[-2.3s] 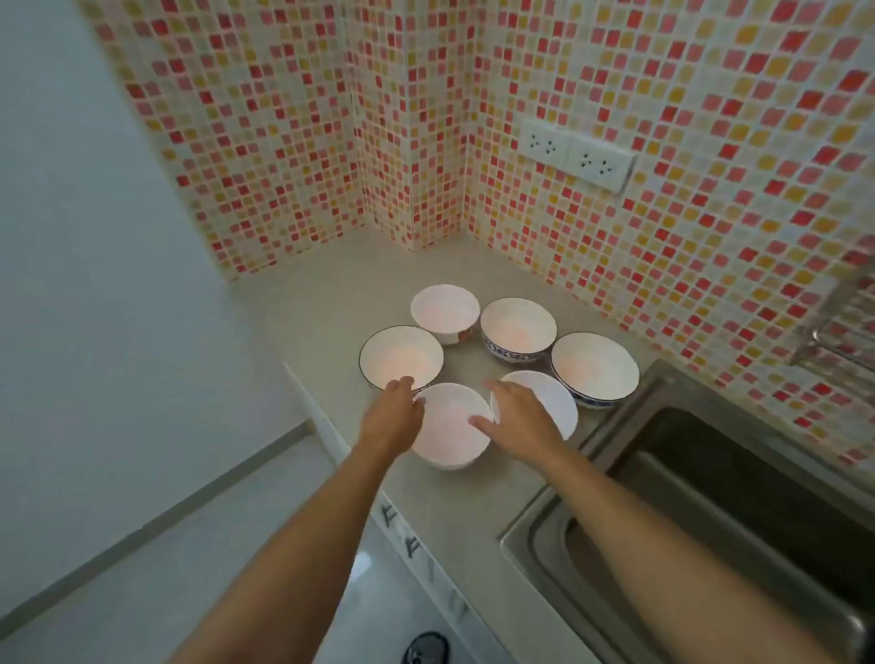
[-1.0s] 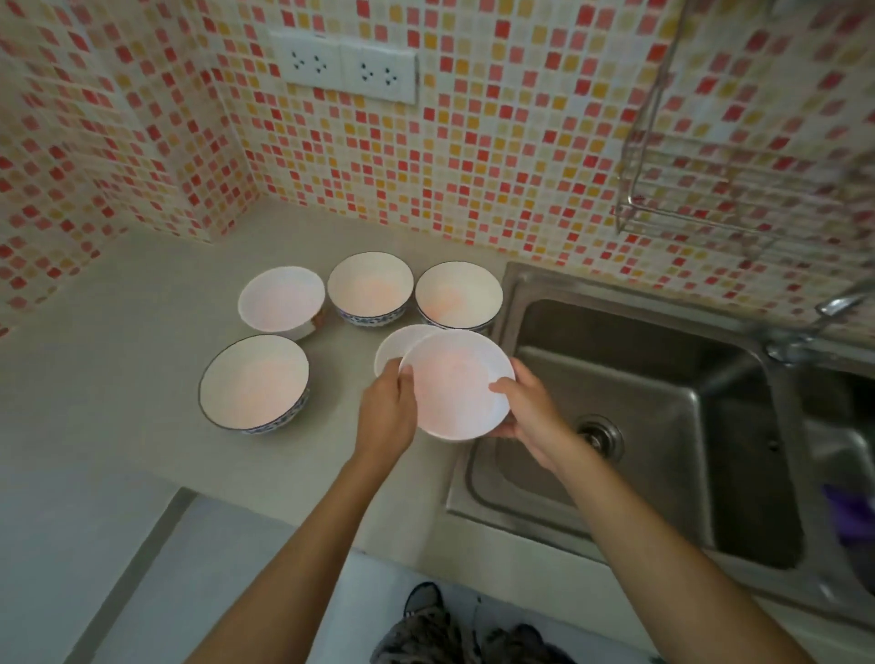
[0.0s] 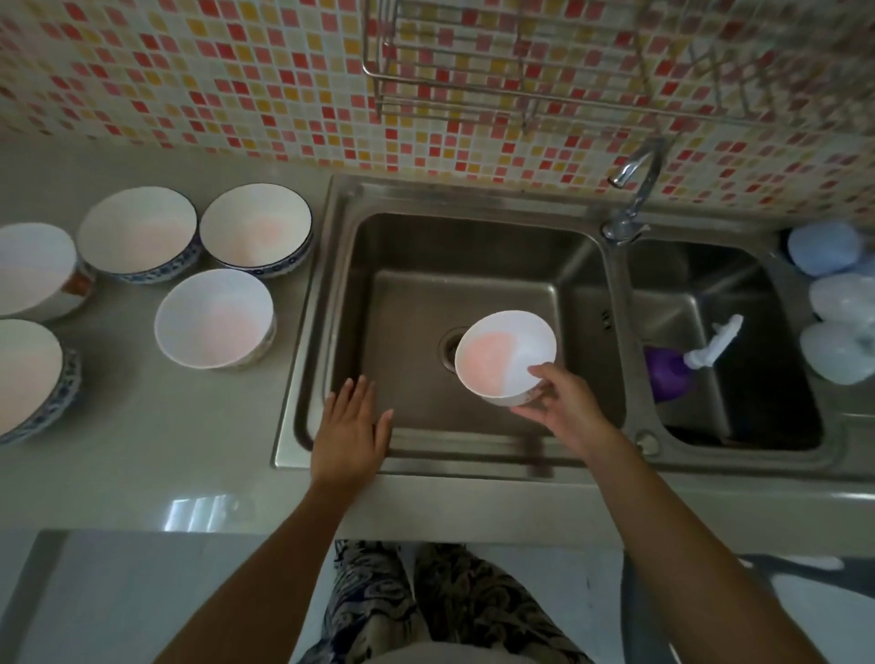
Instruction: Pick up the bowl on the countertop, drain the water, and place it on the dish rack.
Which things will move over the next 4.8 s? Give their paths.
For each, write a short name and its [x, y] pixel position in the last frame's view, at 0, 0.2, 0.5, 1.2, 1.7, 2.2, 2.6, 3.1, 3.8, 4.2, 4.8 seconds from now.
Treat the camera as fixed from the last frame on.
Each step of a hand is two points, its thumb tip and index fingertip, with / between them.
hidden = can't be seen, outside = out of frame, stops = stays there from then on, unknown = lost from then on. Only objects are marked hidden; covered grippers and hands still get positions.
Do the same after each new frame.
white bowl with green cartoon print: [506, 357] [507, 358] [520, 352] [528, 343] [492, 353] [505, 340] [538, 278] [677, 116] [605, 4] [600, 29] [609, 49]
left hand: [387, 410]/[370, 383] [394, 414]/[378, 378] [395, 412]/[374, 376] [392, 409]/[372, 373] [392, 409]/[372, 372] [389, 409]/[372, 368] [430, 295]/[427, 250] [558, 111]/[545, 29] [576, 84]/[553, 1] [582, 79]/[553, 5] [579, 89]/[545, 10]
right hand: [525, 373]/[523, 363] [521, 373]/[524, 364] [521, 368]/[534, 355] [511, 368]/[555, 345] [481, 398]/[515, 344] [486, 381]/[529, 337] [573, 299]/[562, 296] [763, 144]/[709, 143] [603, 70]/outside [603, 88]/outside [596, 69]/[636, 18]

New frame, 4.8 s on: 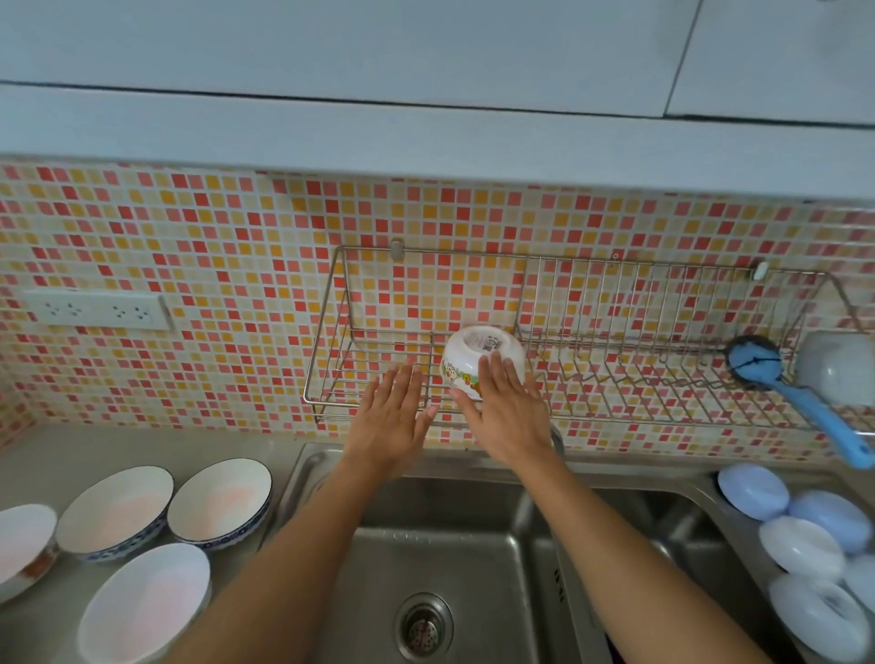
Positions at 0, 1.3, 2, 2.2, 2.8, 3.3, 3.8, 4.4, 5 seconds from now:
white bowl with bear print: [144, 604] [156, 601] [263, 592] [326, 607] [452, 642] [466, 638] [469, 637] [453, 651] [431, 650]
left hand: [435, 410]/[418, 362] [99, 620]/[93, 601] [214, 565]/[237, 550] [277, 574]/[301, 566] outside outside outside outside outside/[317, 663]
right hand: [456, 391]/[486, 356] [190, 619]/[200, 592] [278, 608]/[290, 593] [337, 633]/[345, 613] outside/[466, 660] outside/[484, 643] outside/[497, 644] outside/[479, 651] outside/[448, 642]

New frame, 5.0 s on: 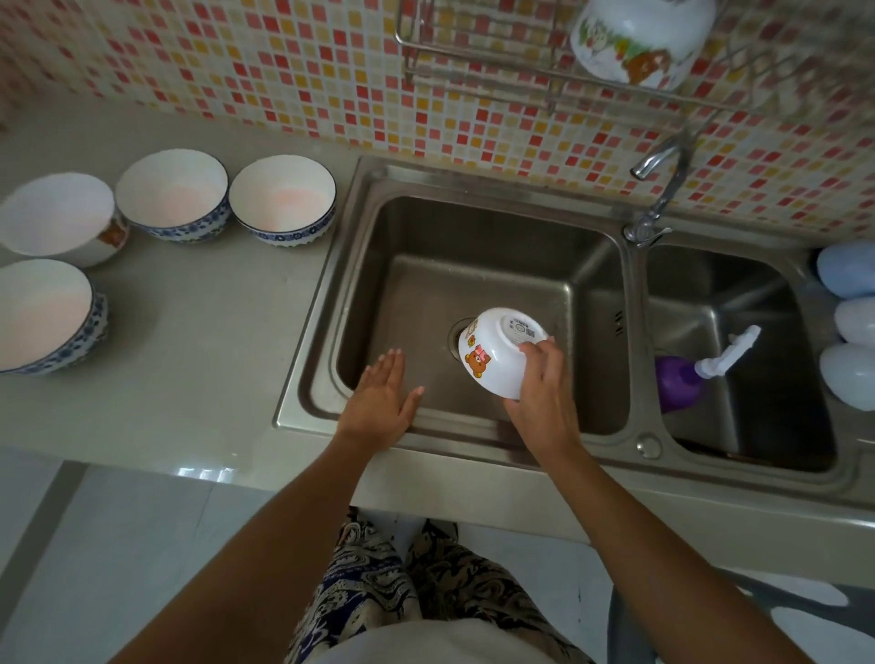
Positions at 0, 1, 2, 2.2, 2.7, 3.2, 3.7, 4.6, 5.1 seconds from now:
white bowl with bear print: [502, 352] [529, 124] [476, 13] [476, 19] [502, 23] stops
white bowl with several cartoon bears: [62, 219] [62, 219] [62, 219] [62, 219] [62, 219] [62, 219] [62, 219] [87, 224] [60, 195]
left hand: [420, 386]/[399, 348] [438, 99]/[439, 15] [438, 107]/[436, 8] [440, 109]/[436, 7] [530, 31]/outside [540, 18]/outside [347, 79]/[339, 27] [8, 213]/outside outside
right hand: [501, 399]/[522, 347] [610, 102]/[570, 122] [493, 59]/outside [496, 44]/outside [585, 37]/outside [582, 46]/outside [486, 49]/[503, 16] [67, 231]/[123, 262] [54, 197]/[84, 232]

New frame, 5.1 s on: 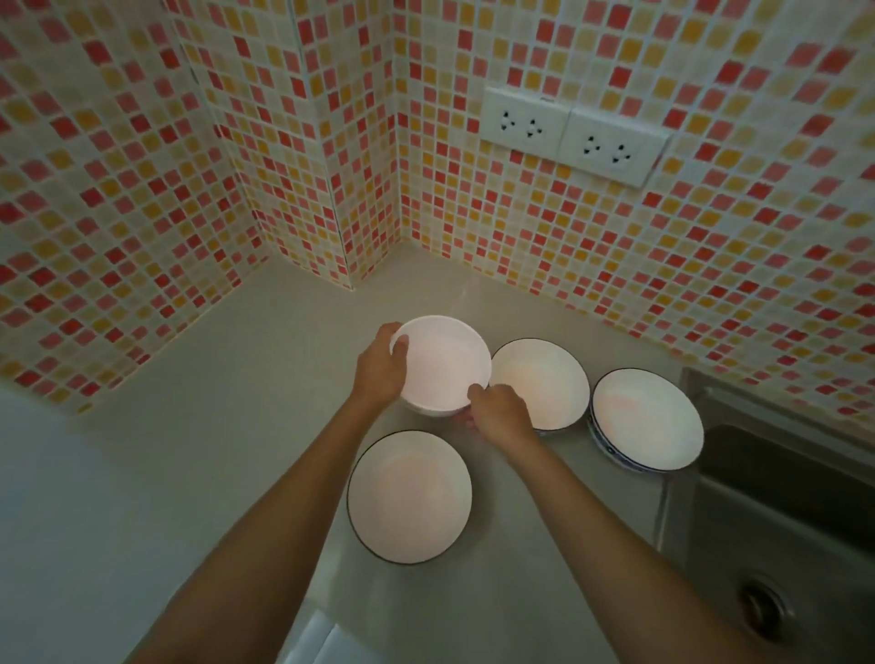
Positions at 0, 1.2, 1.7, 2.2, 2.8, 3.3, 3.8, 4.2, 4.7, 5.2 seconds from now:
white bowl with several cartoon bears: [442, 364] outside outside outside outside outside outside outside outside outside
left hand: [401, 337]/[401, 327] [834, 624]/[815, 601] outside/[764, 656] outside/[756, 649] outside/[762, 648] outside/[771, 645] outside outside outside outside
right hand: [471, 388]/[464, 412] outside outside outside outside outside outside outside outside outside

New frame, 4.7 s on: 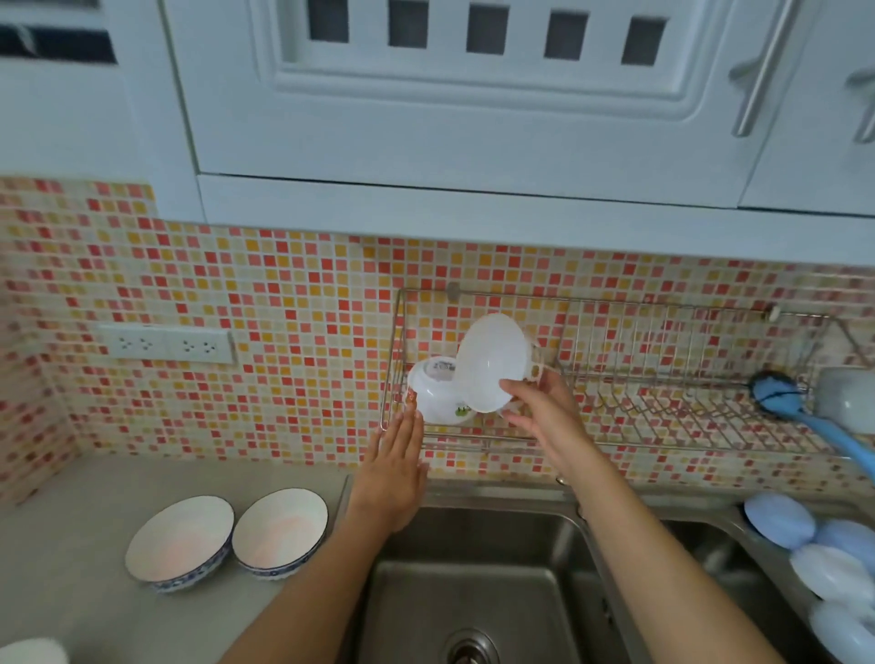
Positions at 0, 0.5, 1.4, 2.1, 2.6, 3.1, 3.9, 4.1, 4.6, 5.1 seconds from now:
white bowl with several cartoon bears: [494, 361] [451, 380] [441, 386] stops
blue-patterned bowl: [280, 533] [280, 533] [280, 533] [280, 533] [280, 533] [280, 533] [353, 584] [397, 604] [478, 629] [525, 652]
left hand: [432, 455]/[420, 410] [428, 457]/[421, 411] [457, 422]/[447, 380] [446, 442]/[426, 398] [289, 546]/[271, 514] [243, 582]/[225, 552] [307, 567]/[317, 557] [349, 579]/[357, 567] [399, 612]/[402, 606] outside
right hand: [498, 384]/[520, 365] [466, 414]/[464, 356] [497, 408]/[530, 374] [507, 419]/[528, 398] [362, 547]/[375, 522] [293, 549]/[309, 560] [377, 598]/[382, 599] [423, 620]/[418, 614] outside/[497, 649] outside

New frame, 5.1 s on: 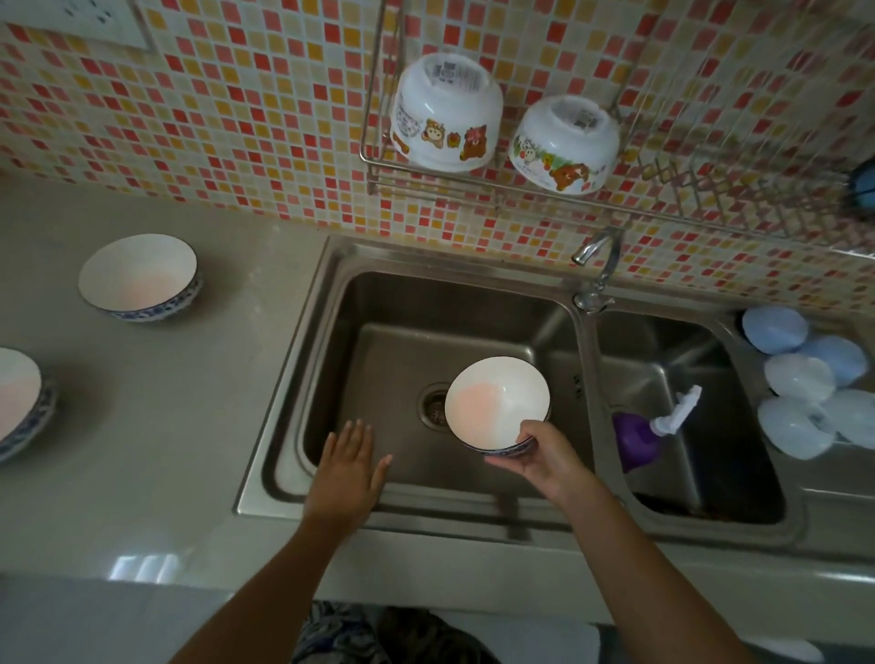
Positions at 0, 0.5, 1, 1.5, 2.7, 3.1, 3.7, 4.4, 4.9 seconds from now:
blue-patterned bowl: [498, 405] [502, 398] [497, 390] [496, 415] [595, 271] [675, 132] [648, 71] [565, 137] [574, 134]
left hand: [386, 458]/[366, 423] [393, 460]/[364, 422] [393, 460]/[363, 421] [393, 460]/[363, 422] [482, 207]/[475, 145] [477, 206]/[476, 151] [479, 206]/[478, 143] [510, 202]/[487, 136] [485, 122]/[475, 65]
right hand: [517, 439]/[509, 421] [504, 426]/[528, 402] [492, 437]/[525, 384] [488, 440]/[522, 410] [653, 304]/[629, 285] [713, 169]/[705, 167] [613, 135]/[688, 53] [580, 191]/[587, 104] [556, 164]/[578, 101]

